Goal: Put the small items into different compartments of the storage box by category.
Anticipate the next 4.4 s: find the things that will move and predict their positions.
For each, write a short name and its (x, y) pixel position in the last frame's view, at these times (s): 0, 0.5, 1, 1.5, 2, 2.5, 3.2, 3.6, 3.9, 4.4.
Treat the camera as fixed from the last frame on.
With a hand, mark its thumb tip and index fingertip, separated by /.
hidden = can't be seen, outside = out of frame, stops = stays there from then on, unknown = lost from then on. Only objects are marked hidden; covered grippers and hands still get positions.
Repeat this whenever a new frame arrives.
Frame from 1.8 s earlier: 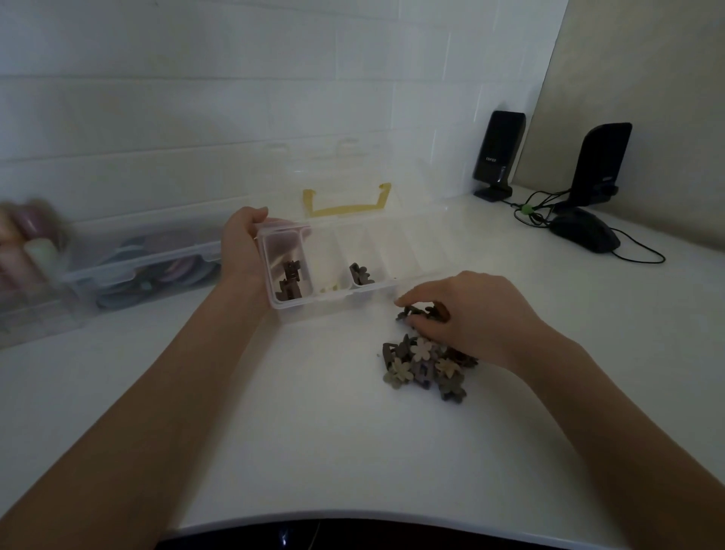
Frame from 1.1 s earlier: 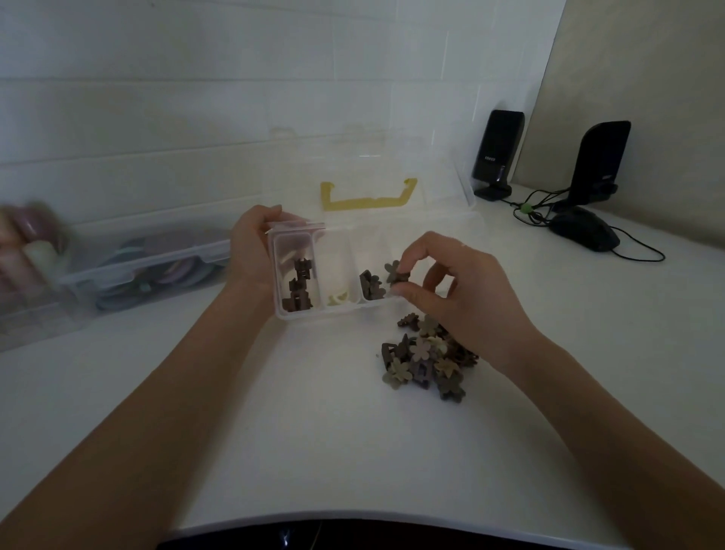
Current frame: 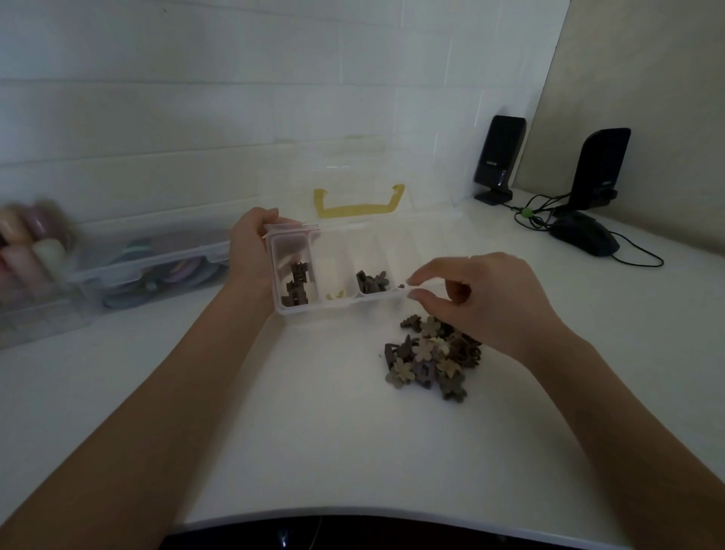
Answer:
small gray-brown hair clip: (410, 323) (409, 323) (396, 314) (412, 272) (402, 293) (396, 287) (398, 288) hidden hidden hidden
olive-gray flower hair clip: (431, 328) (431, 328) (431, 328) (431, 328) (431, 328) (430, 324) (406, 313) (370, 271) (377, 287) (375, 285)
left hand: (280, 210)/(289, 225) (275, 212)/(282, 226) (278, 211)/(289, 226) (291, 221)/(301, 224) stops
right hand: (409, 288)/(409, 283) (403, 313)/(395, 305) (394, 306)/(395, 314) (415, 261)/(413, 273) (415, 277)/(413, 289) (422, 314)/(419, 312) (398, 312)/(402, 313) (387, 274)/(370, 253) (437, 288)/(390, 289) (433, 291)/(378, 278)

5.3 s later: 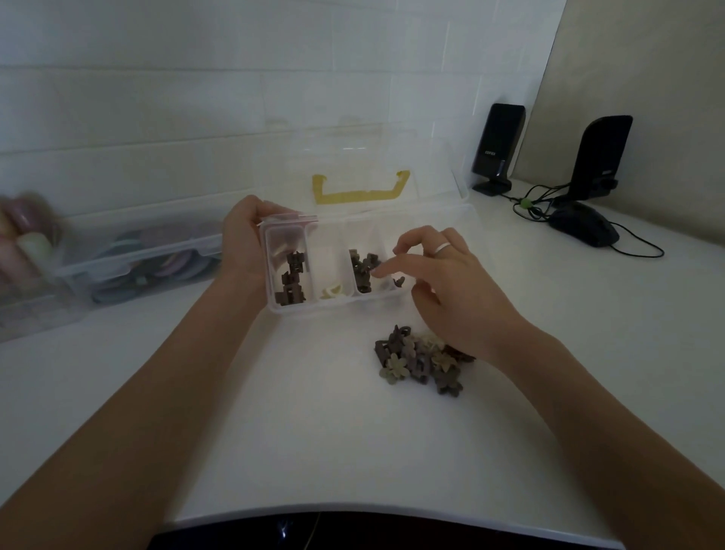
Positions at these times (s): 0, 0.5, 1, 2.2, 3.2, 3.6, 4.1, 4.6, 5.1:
dark gray claw hair clip: (398, 338) (397, 337) (391, 326) (375, 306) (348, 278) (337, 290) (328, 273) stops
dark brown rectangular hair clip: (382, 350) (382, 350) (382, 350) (382, 350) (382, 350) (382, 350) (382, 350) (375, 358) (320, 278)
dark olive flower hair clip: (447, 382) (447, 382) (447, 382) (447, 382) (447, 382) (455, 392) (488, 406) stops
right hand: (430, 283)/(377, 276) (385, 327)/(391, 321) (379, 336)/(390, 320) (384, 304)/(362, 288) (341, 293)/(362, 286) (339, 270)/(352, 289) (369, 261)/(383, 290) (369, 353)/(365, 350) (324, 286)/(318, 275)

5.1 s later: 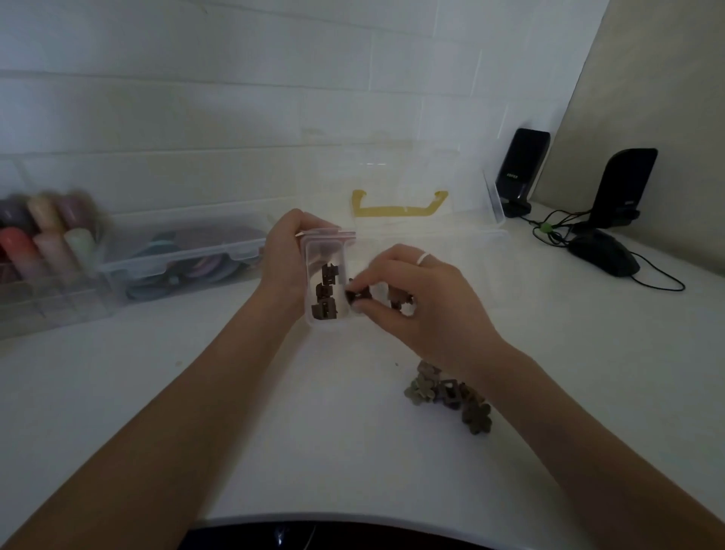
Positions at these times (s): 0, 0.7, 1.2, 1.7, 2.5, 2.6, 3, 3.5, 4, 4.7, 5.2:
dark brown rectangular hair clip: (357, 294) (323, 293) (321, 293) (321, 292) hidden hidden hidden hidden hidden hidden hidden
beige flower hair clip: (428, 371) (428, 371) (428, 371) (408, 351) (399, 272) (399, 272) (398, 273) (398, 274) (400, 274) (400, 277) (393, 276)
khaki flower hair clip: (421, 390) (421, 390) (421, 390) (421, 390) (421, 390) (421, 390) (411, 391) (390, 350) (426, 262) (399, 263) (393, 262)
right hand: (355, 299)/(350, 289) (401, 282)/(391, 275) (428, 362)/(412, 362) (413, 344)/(413, 351) (416, 292)/(415, 289) (410, 335)/(398, 319) (403, 396)/(385, 382) (389, 354)/(379, 341) (427, 262)/(439, 260) (420, 279)/(424, 276) (424, 357)/(433, 340)

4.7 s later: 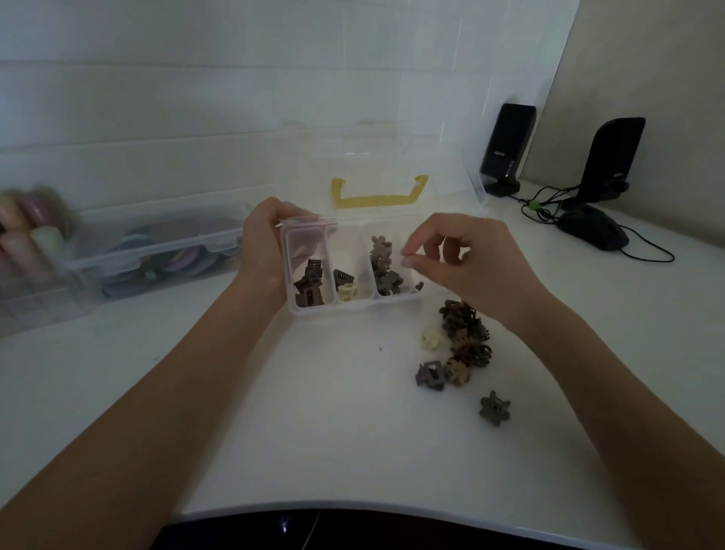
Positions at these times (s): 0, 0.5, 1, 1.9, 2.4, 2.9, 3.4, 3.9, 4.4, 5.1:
khaki flower hair clip: (381, 246) (373, 245) (371, 243) (371, 244) (369, 243) (371, 244) (371, 244) (372, 244) (372, 244) (366, 240)
cream flower hair clip: (433, 338) (429, 332) (399, 333) (372, 282) (371, 283) (373, 279) (376, 276) (375, 280) (374, 284) (373, 278)
purple-gray claw hair clip: (431, 375) (431, 375) (431, 375) (431, 375) (425, 369) (378, 308) (349, 270) (301, 268) stops
right hand: (400, 261)/(403, 257) (407, 340)/(416, 323) (390, 337)/(380, 326) (416, 307)/(392, 316) (414, 385)/(408, 372) (380, 317)/(364, 308) (356, 282)/(355, 275) (342, 258)/(334, 247) (480, 270)/(474, 274) (465, 300)/(446, 297)

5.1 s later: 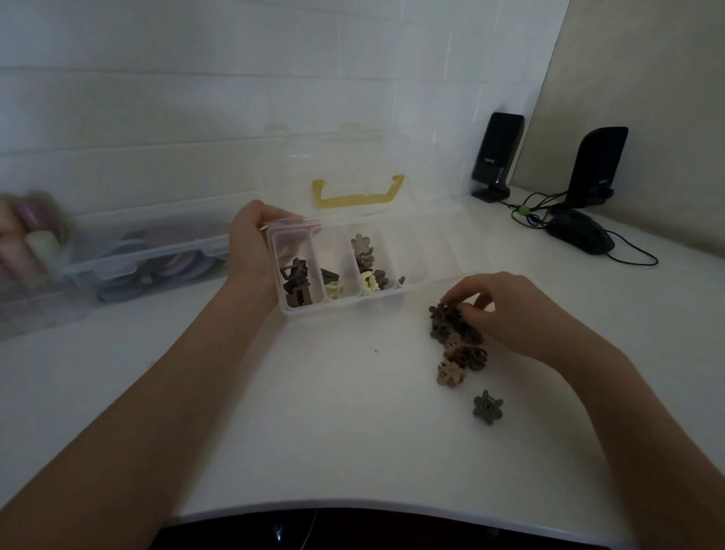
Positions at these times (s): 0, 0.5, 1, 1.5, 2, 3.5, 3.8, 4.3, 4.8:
cream flower hair clip: (368, 281) (368, 283) (368, 283) (365, 293) (366, 298) (366, 294) stops
small gray hair clip: (446, 311) (428, 317) (420, 320) (422, 276) (403, 281) stops
dark brown openwork hair clip: hidden (433, 332) (433, 332) (433, 332) (433, 332) (425, 323) (450, 260) (433, 283) (432, 283)
taupe flower hair clip: (438, 314) (412, 323) (401, 332) stops
gray-brown flower hair clip: (442, 330) (422, 335) (410, 346) stops
right hand: (458, 302)/(439, 300) (435, 318)/(413, 310) (421, 317)/(412, 314) (434, 276)/(424, 272) (419, 285)/(400, 283) (418, 330)/(415, 318) (452, 271)/(443, 251) (434, 298)/(431, 303) (440, 332)/(449, 339)

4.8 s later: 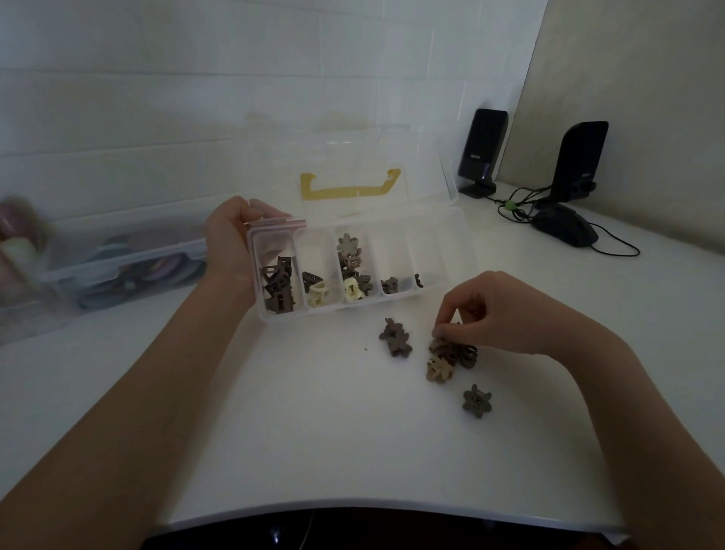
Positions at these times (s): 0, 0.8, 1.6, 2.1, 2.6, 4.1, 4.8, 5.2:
small tan hair clip: (439, 339) (421, 281) (395, 290) (394, 286) hidden (398, 284) stops
taupe flower hair clip: (391, 331) (391, 331) (391, 331) (384, 321) (345, 239) (352, 248) stops
gray-brown flower hair clip: (399, 345) (399, 345) (399, 345) (399, 345) (399, 345) (395, 265) (359, 260) (356, 261)
left hand: (262, 217)/(265, 220) (263, 220)/(271, 220) (266, 218)/(266, 217) (266, 218)/(270, 222) (269, 221)/(275, 224) (273, 219)/(276, 224) (280, 221)/(282, 224) (273, 219)/(279, 227)
right hand: (429, 328)/(438, 335) (412, 287)/(432, 285) (396, 321)/(374, 314) (391, 318)/(386, 316) (343, 246)/(344, 245) (396, 264)/(400, 268) (415, 245)/(410, 245) (440, 312)/(447, 315)

